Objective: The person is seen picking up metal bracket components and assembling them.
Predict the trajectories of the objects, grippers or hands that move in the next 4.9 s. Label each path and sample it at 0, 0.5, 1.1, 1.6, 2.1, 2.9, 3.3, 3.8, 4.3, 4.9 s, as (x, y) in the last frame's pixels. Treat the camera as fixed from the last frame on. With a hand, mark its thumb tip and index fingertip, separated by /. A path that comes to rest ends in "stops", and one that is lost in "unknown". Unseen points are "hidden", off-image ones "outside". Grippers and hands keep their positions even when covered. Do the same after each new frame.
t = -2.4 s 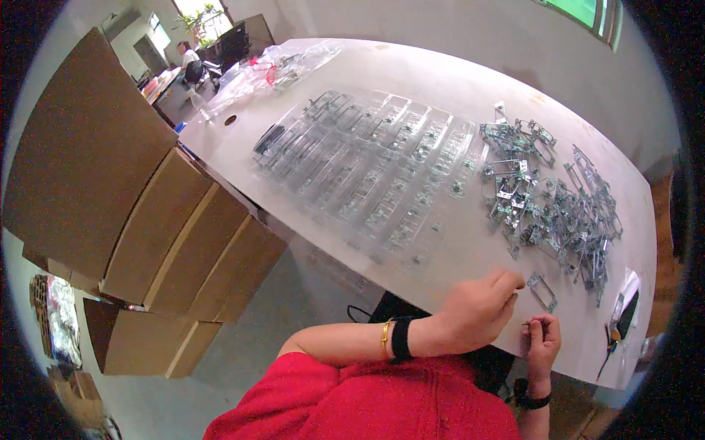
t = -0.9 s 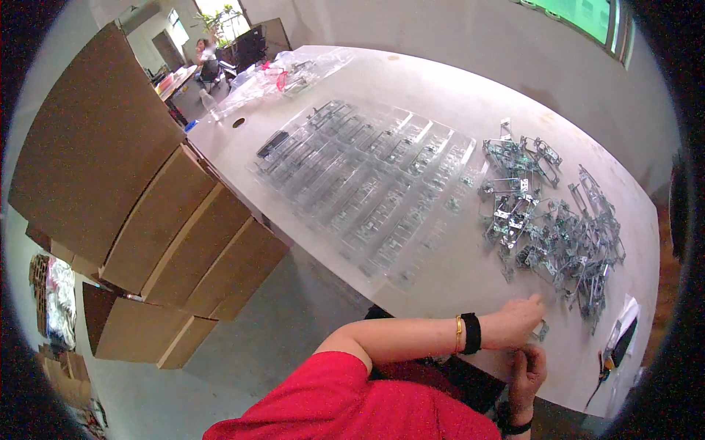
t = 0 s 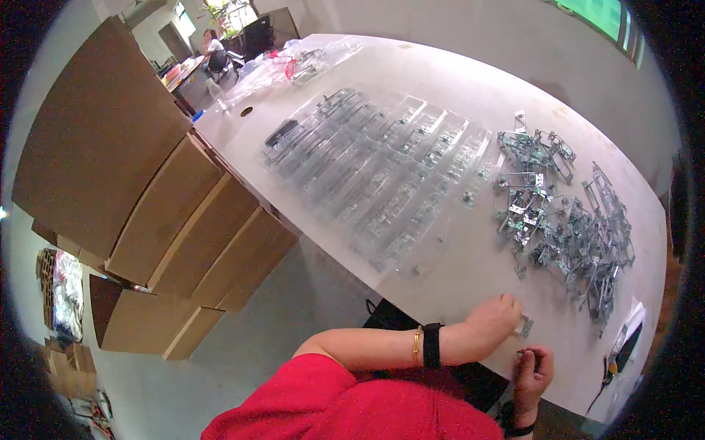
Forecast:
rectangular metal bracket: (522, 324) (505, 319) (503, 314) (500, 315) (501, 316) (498, 316) (496, 320) (492, 322) (481, 337) (483, 340)
left hand: (502, 327)/(509, 312) (484, 310)/(492, 298) (475, 322)/(497, 294) (474, 319)/(488, 288) (479, 311)/(493, 294) (473, 317)/(493, 292) (467, 323)/(488, 302) (455, 352)/(480, 323) (452, 349)/(465, 339) (454, 335)/(467, 328)

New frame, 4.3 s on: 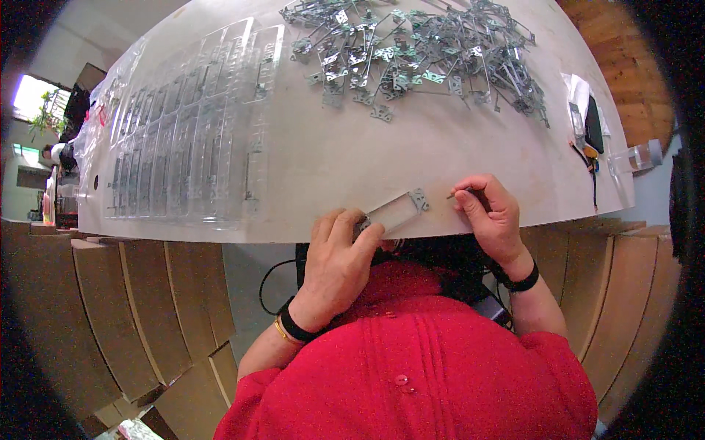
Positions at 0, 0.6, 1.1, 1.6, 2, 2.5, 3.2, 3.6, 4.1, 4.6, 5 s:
rectangular metal bracket: (390, 212) (390, 216) (391, 195) (389, 195) (391, 195) (390, 196) (393, 195) (391, 195) (402, 190) (406, 186) (410, 188)
small dark metal pin tool: (455, 195) (456, 193) (452, 193) (433, 182) (433, 179) (432, 181) (433, 178) (431, 177) (443, 174) (445, 171) (451, 174)
left hand: (373, 243)/(377, 226) (359, 229)/(365, 214) (373, 207)/(360, 177) (376, 212)/(362, 183) (378, 212)/(365, 183) (379, 213)/(364, 184) (379, 213)/(364, 184) (378, 212)/(362, 186) (395, 208)/(374, 181) (400, 204)/(381, 180) (404, 206)/(385, 184)
right hand: (459, 194)/(459, 190) (459, 194)/(459, 189) (457, 192)/(457, 186) (439, 181)/(437, 173) (437, 180)/(438, 173) (437, 182)/(437, 175) (435, 179)/(434, 174) (437, 178)/(435, 173) (448, 175)/(445, 171) (451, 172)/(447, 168) (455, 173)/(453, 172)

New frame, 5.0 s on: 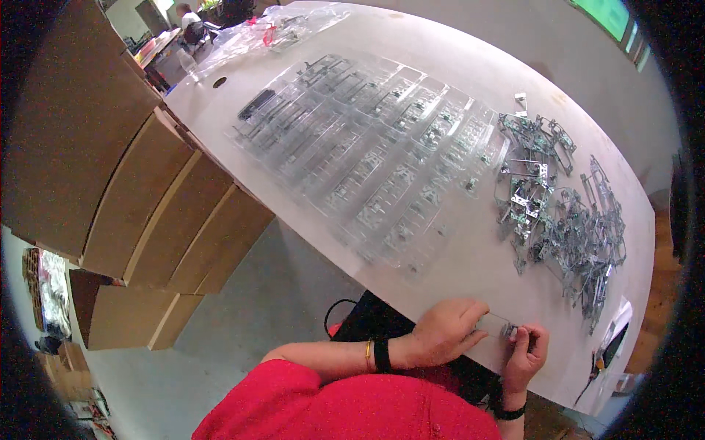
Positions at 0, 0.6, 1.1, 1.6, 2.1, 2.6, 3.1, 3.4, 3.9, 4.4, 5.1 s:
rectangular metal bracket: (496, 324) (496, 323) (496, 323) (495, 326) (485, 316) stops
left hand: (482, 333)/(482, 310) (483, 334)/(485, 309) (481, 331)/(483, 307) (479, 334)/(482, 311) (471, 325)/(474, 301) (470, 324)/(474, 300) (470, 324)/(474, 300) (470, 324)/(473, 301) (472, 325)/(474, 301) stops

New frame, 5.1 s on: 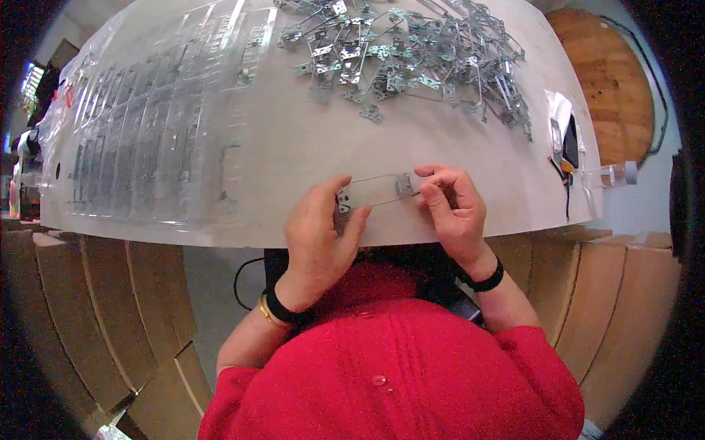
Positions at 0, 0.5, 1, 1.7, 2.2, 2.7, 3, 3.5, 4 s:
rectangular metal bracket: (374, 192) (375, 183) (378, 179) (381, 183) (383, 181) (384, 190) (393, 205) stops
small dark metal pin tool: (420, 194) (412, 199) (401, 205) (407, 196) (408, 195) (427, 181) (426, 183) (421, 181) (418, 183)
left hand: (361, 210)/(346, 178) (354, 191)/(341, 158) (374, 195)/(359, 165) (362, 195)/(370, 171) (380, 204)/(373, 169) (376, 208)/(374, 173) (382, 221)/(387, 187) (384, 223)/(389, 187) (386, 225)/(390, 189)
right hand: (426, 185)/(429, 183) (417, 198)/(420, 195) (404, 214)/(407, 208) (414, 199)/(410, 189) (413, 200)/(407, 186) (429, 188)/(429, 177) (431, 186)/(430, 178) (422, 182)/(427, 176) (420, 183)/(426, 179)

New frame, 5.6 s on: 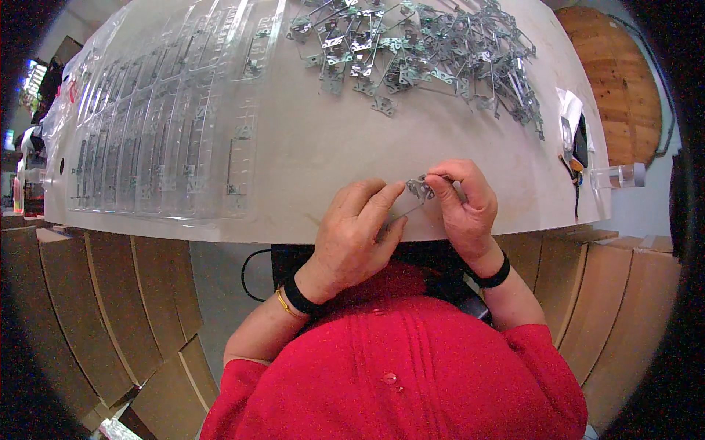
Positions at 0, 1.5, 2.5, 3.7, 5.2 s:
rectangular metal bracket: (407, 200) (395, 191) (397, 192) (397, 193) (407, 184)
left hand: (397, 219)/(402, 183) (392, 211)/(388, 174) (392, 212)/(391, 175) (393, 212)/(391, 175) (398, 205)/(394, 171)

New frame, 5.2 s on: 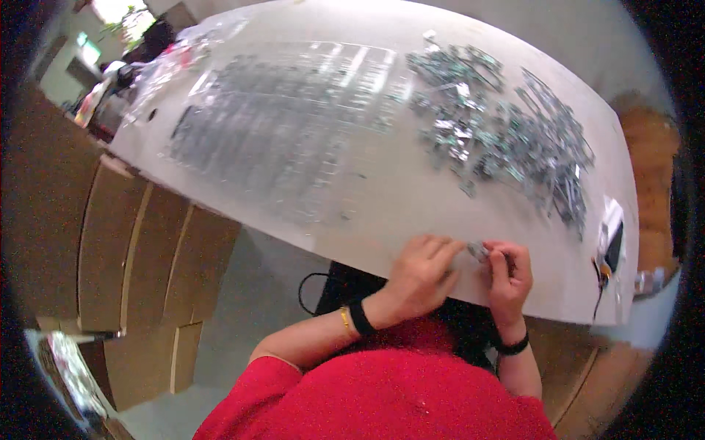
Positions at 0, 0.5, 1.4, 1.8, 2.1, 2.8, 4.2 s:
rectangular metal bracket: (467, 253) (472, 253) (473, 248) (476, 248) (476, 247) (469, 247) (445, 247)
left hand: (455, 268)/(461, 239) (458, 265)/(464, 241) (468, 262)/(472, 224) (467, 261)/(477, 219) (469, 260)/(475, 225) (465, 260)/(468, 228) (435, 266)/(428, 237)

